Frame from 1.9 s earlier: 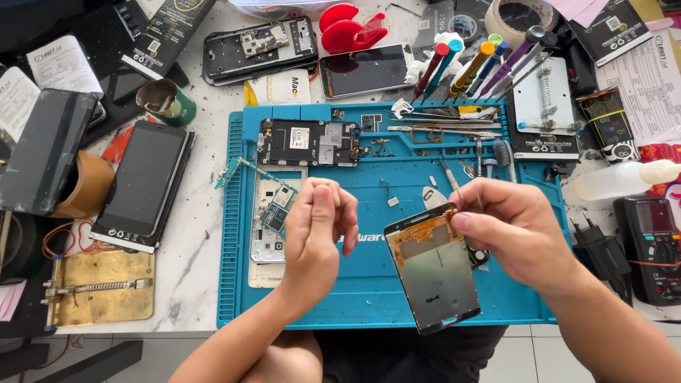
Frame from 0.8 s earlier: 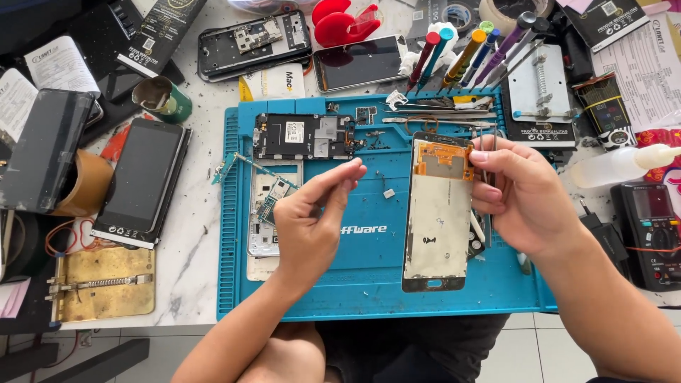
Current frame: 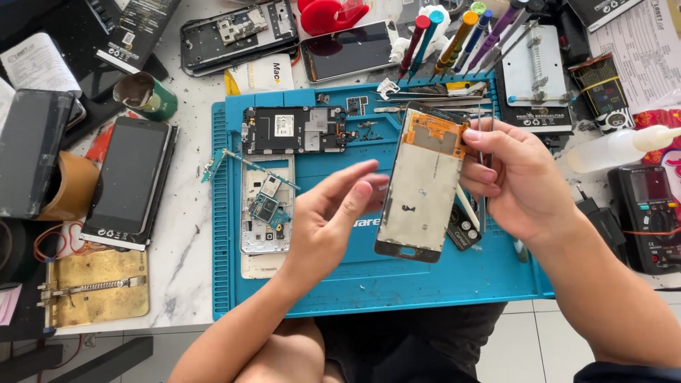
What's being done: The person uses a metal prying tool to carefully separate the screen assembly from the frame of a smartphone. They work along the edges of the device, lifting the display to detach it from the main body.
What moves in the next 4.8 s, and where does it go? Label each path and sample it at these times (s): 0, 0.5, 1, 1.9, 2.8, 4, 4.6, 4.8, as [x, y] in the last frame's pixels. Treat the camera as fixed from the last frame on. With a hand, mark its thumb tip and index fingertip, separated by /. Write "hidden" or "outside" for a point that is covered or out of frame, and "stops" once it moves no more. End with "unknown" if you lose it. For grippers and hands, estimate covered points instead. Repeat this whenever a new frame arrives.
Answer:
phone display panel with orange flex cable: [422, 182] [385, 160] [343, 145] [344, 151] [346, 146] [348, 151] stops
metal tweezers: [485, 165] [468, 169] [430, 193] [416, 188] [417, 192] [417, 200] stops
left hand: [367, 191]/[377, 163] [393, 220]/[413, 199] [364, 194]/[377, 172] [363, 191]/[379, 171] [369, 194]/[385, 174] stops
right hand: [470, 136]/[475, 138] [455, 153]/[430, 137] [425, 203]/[400, 190] [408, 196]/[395, 185] [403, 198]/[401, 189] [402, 207]/[387, 201] [397, 207]/[382, 201] [396, 208]/[381, 201]

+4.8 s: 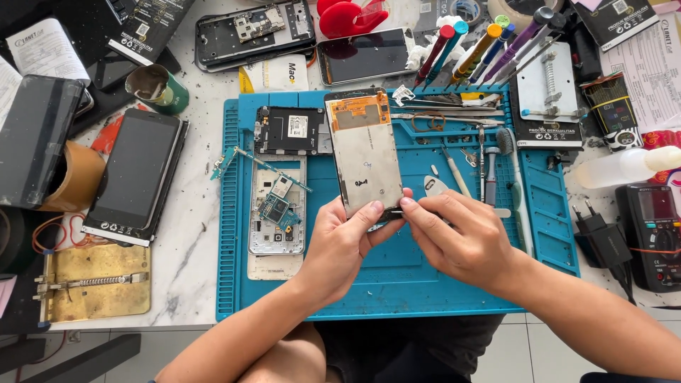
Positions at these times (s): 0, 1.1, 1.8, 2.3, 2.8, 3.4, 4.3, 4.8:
phone display panel with orange flex cable: [365, 157] [359, 177] [359, 177] [360, 179] [359, 179] [357, 177] [342, 174] [339, 173]
metal tweezers: [431, 213] [426, 223] [424, 224] [423, 225] [423, 227] [428, 227] [424, 229] [427, 224]
left hand: [384, 201]/[395, 181] [385, 198]/[389, 186] [388, 197]/[388, 187] [389, 198]/[389, 190] [391, 200]/[394, 189] [393, 200]/[397, 186] [375, 193]/[378, 176] [375, 189]/[379, 172]
right hand: [411, 216]/[396, 208] [414, 225]/[408, 222] [410, 228]/[400, 225] [415, 227]/[411, 226] [412, 229]/[407, 228] [408, 231]/[410, 225] [406, 228]/[405, 226] [405, 224]/[407, 228]

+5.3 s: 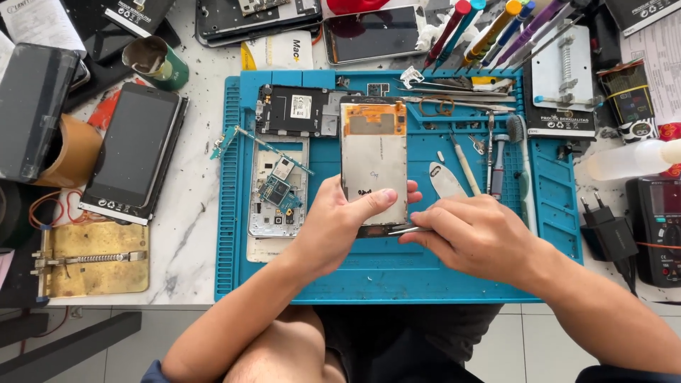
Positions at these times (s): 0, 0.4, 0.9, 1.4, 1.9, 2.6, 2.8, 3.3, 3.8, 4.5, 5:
phone display panel with orange flex cable: [375, 167] [377, 174] [380, 178] [383, 180] [386, 181] [389, 183] [392, 184] [390, 184] [365, 165] [357, 165] [348, 158]
metal tweezers: [426, 227] [426, 233] [424, 239] [427, 243] [429, 245] [429, 248] [431, 248] [428, 247] [435, 228] [435, 221] [433, 217]
left hand: [404, 191]/[405, 177] [406, 200]/[408, 186] [410, 205]/[413, 193] [410, 207]/[414, 194] [412, 212]/[416, 195] [412, 213]/[416, 201] [413, 215]/[418, 204] [411, 216]/[416, 206] [400, 192]/[408, 175] [383, 179]/[388, 163] [382, 177]/[384, 158]
right hand: [412, 230]/[412, 225] [412, 236]/[415, 231] [409, 244]/[417, 237] [409, 245]/[418, 239] [411, 245]/[420, 242] [411, 251]/[421, 244] [410, 251]/[421, 245] [403, 252]/[420, 243] [414, 228]/[429, 225] [409, 218]/[421, 219] [408, 215]/[422, 214]

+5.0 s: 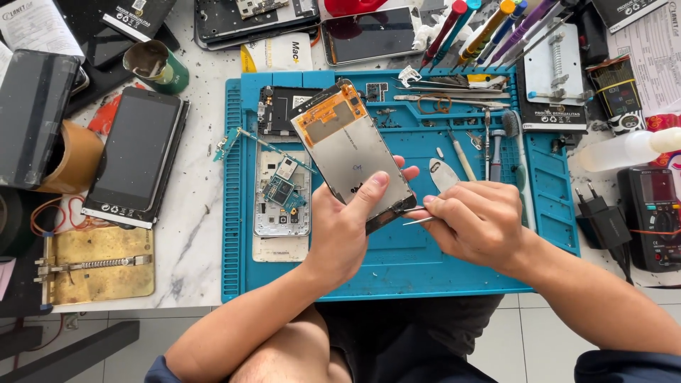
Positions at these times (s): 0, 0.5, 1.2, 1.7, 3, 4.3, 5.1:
phone display panel with orange flex cable: [353, 156] [362, 163] [352, 155] [340, 153] [346, 153] [338, 148] [349, 170]
metal tweezers: [437, 212] [439, 216] [437, 211] [436, 208] [456, 196] [438, 192] [430, 195]
left hand: [388, 174]/[388, 155] [386, 173]/[389, 157] [383, 172]/[384, 154] [380, 174]/[384, 148] [360, 159]/[384, 152] [373, 165]/[390, 153] [381, 171]/[381, 151]
right hand: [413, 210]/[427, 209] [417, 213]/[430, 216] [418, 209]/[427, 205] [416, 202]/[429, 200] [447, 193]/[447, 187] [421, 196]/[419, 183] [412, 197]/[418, 223]

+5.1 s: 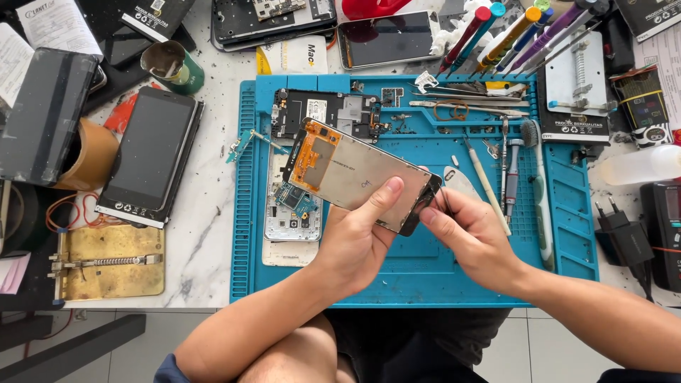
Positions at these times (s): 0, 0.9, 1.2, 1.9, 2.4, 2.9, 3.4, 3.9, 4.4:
phone display panel with orange flex cable: [362, 178] [355, 176] [364, 182] [369, 179] [366, 175] [420, 167] [418, 272] [421, 259] [433, 263]
metal tweezers: [444, 205] [453, 203] [452, 201] [453, 189] [450, 189] [509, 144] [456, 211] [448, 201] [446, 204]
left hand: [395, 180]/[395, 159] [401, 195]/[393, 169] [416, 195]/[412, 169] [401, 180]/[405, 163] [398, 179]/[400, 158] [323, 161]/[381, 168] [435, 226]/[416, 250] [423, 214]/[436, 182] [421, 206]/[432, 188]
right hand: [426, 207]/[431, 233] [425, 202]/[442, 215] [428, 210]/[439, 226] [429, 201]/[442, 226] [425, 194]/[439, 216] [484, 152]/[486, 143] [436, 223]/[429, 207] [441, 201]/[437, 192] [434, 200]/[431, 194]

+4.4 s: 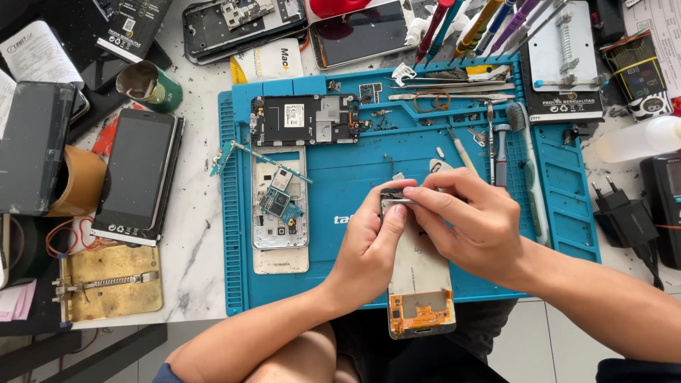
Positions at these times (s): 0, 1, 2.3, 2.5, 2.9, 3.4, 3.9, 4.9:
phone display panel with orange flex cable: [417, 263] [394, 245] [394, 225] [407, 220] [366, 190] [349, 195] [330, 152] [334, 156]
metal tweezers: [426, 202] [407, 195] [408, 208] [433, 212] [425, 226] [415, 228] [411, 202] [406, 212]
left hand: [400, 206]/[413, 185] [384, 203]/[389, 170] [382, 227]/[369, 156] [416, 266]/[382, 170] [396, 222]/[330, 147] [405, 222]/[317, 138] [323, 187]/[360, 130] [359, 197]/[364, 145]
right hand: [413, 198]/[409, 193] [418, 206]/[419, 186] [425, 218]/[409, 222] [443, 219]/[430, 220] [427, 247]/[409, 218] [430, 228]/[422, 215] [436, 192]/[411, 192] [404, 205]/[405, 205]

